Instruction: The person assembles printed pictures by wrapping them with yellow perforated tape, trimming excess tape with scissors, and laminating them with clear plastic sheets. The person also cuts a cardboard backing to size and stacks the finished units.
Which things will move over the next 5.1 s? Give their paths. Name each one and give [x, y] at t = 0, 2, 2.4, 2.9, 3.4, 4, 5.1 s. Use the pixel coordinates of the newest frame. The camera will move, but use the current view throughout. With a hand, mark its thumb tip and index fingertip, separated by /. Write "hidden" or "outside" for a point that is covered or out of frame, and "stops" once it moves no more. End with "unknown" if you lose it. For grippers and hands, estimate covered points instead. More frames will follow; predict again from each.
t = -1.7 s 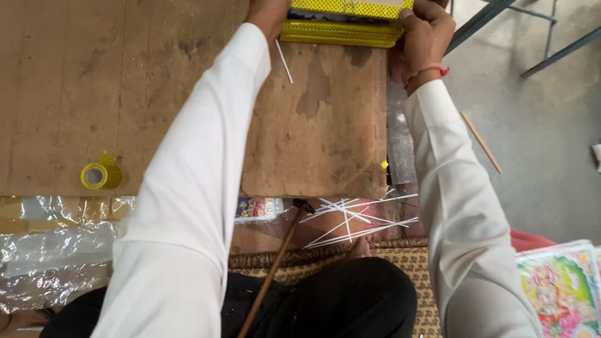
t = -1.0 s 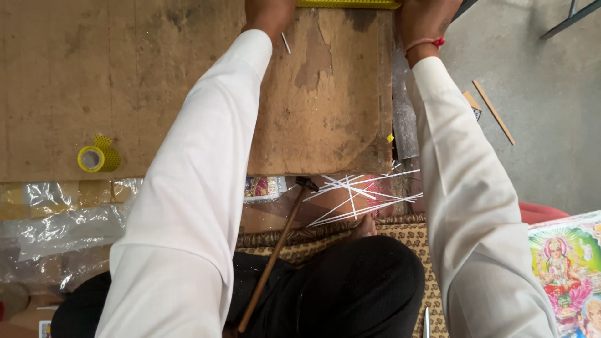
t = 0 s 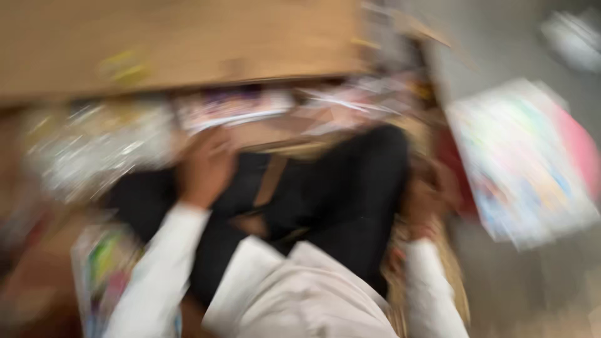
tan cardboard backing sheet: hidden [216, 46] [220, 54] [251, 65] stops
colorful printed deity picture: [108, 277] [108, 277] [108, 277] [108, 277] [141, 270] [49, 268] [253, 35]
left hand: [229, 145]/[228, 135] [199, 123]/[198, 111] [181, 118]/[179, 110] [231, 140]/[218, 128] [123, 261]/[74, 267] [18, 294]/[10, 289] outside
right hand: [418, 161]/[419, 158] [442, 171]/[475, 161] [460, 184]/[480, 173] [324, 124]/[327, 104] [313, 135]/[315, 124] [298, 133]/[307, 131] [322, 92]/[318, 84]

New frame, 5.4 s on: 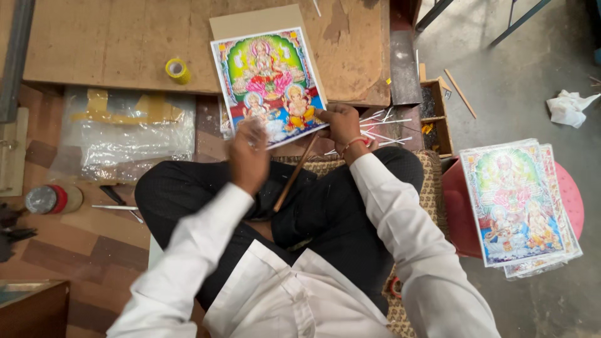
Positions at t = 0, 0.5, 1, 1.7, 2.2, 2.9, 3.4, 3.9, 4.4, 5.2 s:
colorful printed deity picture: [269, 86] [263, 84] [261, 94] [280, 98] [264, 113] [269, 123] stops
orange-handled scissors: [394, 284] [394, 284] [394, 284] [420, 274] [370, 223] [317, 202] [317, 204] [317, 206] [317, 201] [315, 188]
left hand: [265, 131]/[260, 126] [275, 141]/[278, 143] [290, 135]/[294, 134] [281, 147]/[282, 145] [291, 148]/[292, 146] [311, 156]/[314, 152] stops
right hand: [317, 110]/[315, 109] [316, 157]/[314, 153] [428, 230]/[431, 233] [413, 287]/[431, 284] [384, 235]/[359, 222] [320, 207]/[312, 203] [317, 210]/[313, 204] [314, 211]/[313, 204] [316, 205]/[312, 201] [319, 187]/[313, 190]

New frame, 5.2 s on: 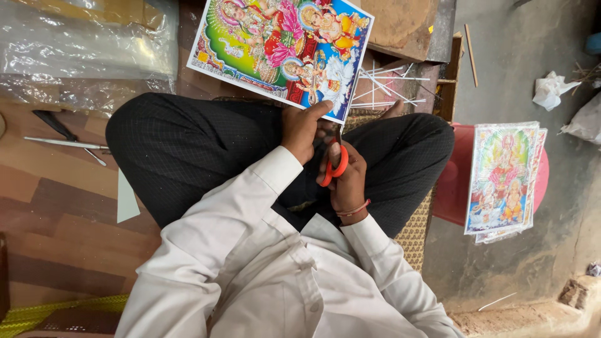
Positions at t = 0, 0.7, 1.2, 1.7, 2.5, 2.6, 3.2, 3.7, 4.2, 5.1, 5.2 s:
colorful printed deity picture: [280, 47] [278, 45] [275, 42] [276, 43] [277, 44] [278, 44] [290, 8] [294, 24] [289, 32] stops
orange-handled scissors: [338, 146] [335, 139] [338, 126] [343, 114] [348, 103] [347, 101] [349, 134] [330, 158] [327, 152] stops
left hand: [329, 104]/[328, 101] [325, 104]/[324, 104] [321, 105]/[318, 104] [321, 108]/[318, 109] [317, 114]/[316, 113] [316, 113]/[312, 109] [239, 62]/[236, 61] [317, 87]/[318, 83] [316, 92]/[316, 84] stops
right hand: [336, 144]/[323, 145] [335, 128]/[322, 134] [341, 109]/[330, 123] [345, 100]/[331, 112] [347, 93]/[338, 110] [344, 94]/[335, 109] [342, 137]/[337, 129] [334, 159]/[314, 153] [327, 154]/[313, 146] [321, 156]/[313, 148] [321, 156]/[313, 148]

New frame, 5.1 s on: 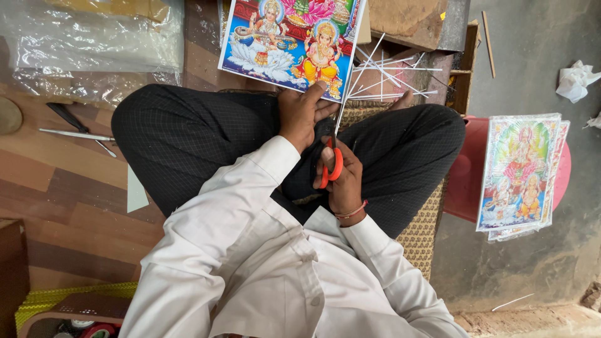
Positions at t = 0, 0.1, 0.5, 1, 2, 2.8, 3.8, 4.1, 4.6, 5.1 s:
colorful printed deity picture: [295, 21] [296, 19] [302, 20] [296, 19] [298, 20] [300, 23] [299, 32] [300, 34] [297, 38] [295, 40]
orange-handled scissors: [333, 146] [333, 146] [338, 137] [335, 133] [336, 126] [341, 112] [354, 84] [357, 81] stops
left hand: [322, 84]/[323, 76] [322, 85]/[323, 76] [324, 88]/[325, 80] [322, 87]/[323, 77] [322, 90]/[324, 85] [322, 93]/[322, 93] [320, 104]/[320, 102] [319, 106]/[320, 105] [315, 111]/[315, 109] [308, 113]/[307, 112]
right hand: [327, 148]/[320, 140] [327, 148]/[320, 140] [337, 132]/[324, 129] [333, 127]/[324, 124] [341, 109]/[329, 124] [346, 95]/[334, 111] [357, 70]/[344, 83] [361, 68]/[347, 84] stops

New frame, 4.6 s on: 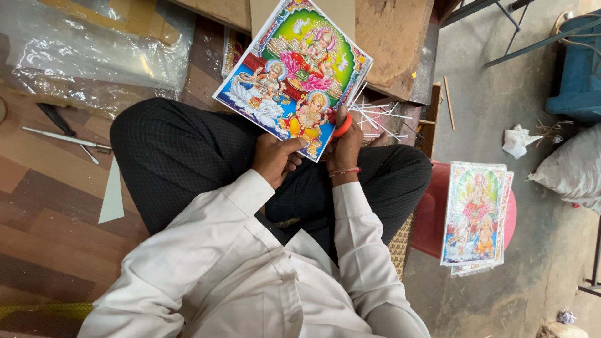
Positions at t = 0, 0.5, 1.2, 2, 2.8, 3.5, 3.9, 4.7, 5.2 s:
colorful printed deity picture: [292, 77] [290, 79] [288, 29] [306, 14] [301, 17] [299, 22] [300, 20] [307, 9] [307, 9]
orange-handled scissors: [345, 117] [346, 119] [361, 157] [402, 264] [402, 264] hidden hidden hidden hidden
clear plastic bag with brown tape: [101, 54] [101, 54] [101, 54] [101, 54] [101, 54] [101, 54] [101, 54] [55, 44] [65, 30]
left hand: [302, 142]/[302, 141] [295, 143]/[295, 142] [314, 101]/[317, 103] [273, 92]/[273, 55] [269, 86]/[254, 32] [256, 76]/[250, 58] [259, 69]/[248, 48] [61, 74]/[39, 41] [83, 10]/outside
right hand: [346, 108]/[334, 121] [344, 111]/[334, 124] [367, 143]/[346, 144] [418, 200]/[428, 188] [333, 90]/[344, 71] [332, 89]/[341, 79] [332, 86]/[339, 82] [102, 130]/[98, 98] [107, 113]/[121, 99]

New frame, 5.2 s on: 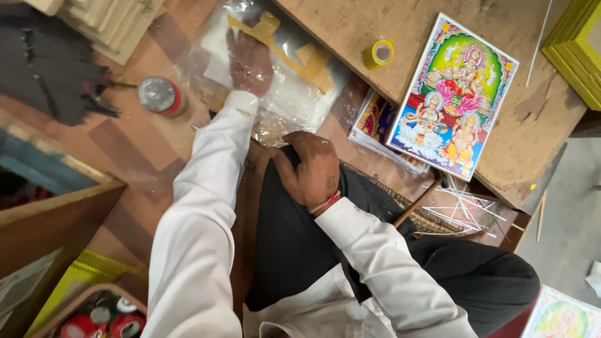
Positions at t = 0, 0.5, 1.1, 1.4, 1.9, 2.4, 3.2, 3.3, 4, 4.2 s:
clear plastic sheet: hidden hidden hidden hidden [275, 73] [254, 95] [209, 162] [240, 123] [347, 125] [366, 125]
clear plastic bag with brown tape: [272, 80] [281, 90] [290, 92] [271, 79] [278, 75] [271, 77] [307, 126] stops
left hand: [265, 49]/[262, 19] [277, 58]/[280, 38] [326, 49]/[328, 36] [285, 38]/[285, 28] [258, 11]/[257, 9] [241, 62]/[236, 57] [134, 102]/[134, 96] [187, 73]/[189, 70] unknown
right hand: [274, 151]/[286, 141] [271, 155]/[284, 158] [269, 155]/[276, 156] [277, 153]/[280, 147] [280, 149]/[287, 141] [281, 146]/[287, 139] [301, 154]/[303, 130] [321, 157]/[310, 120] [447, 122]/[453, 105] [516, 136]/[530, 111]

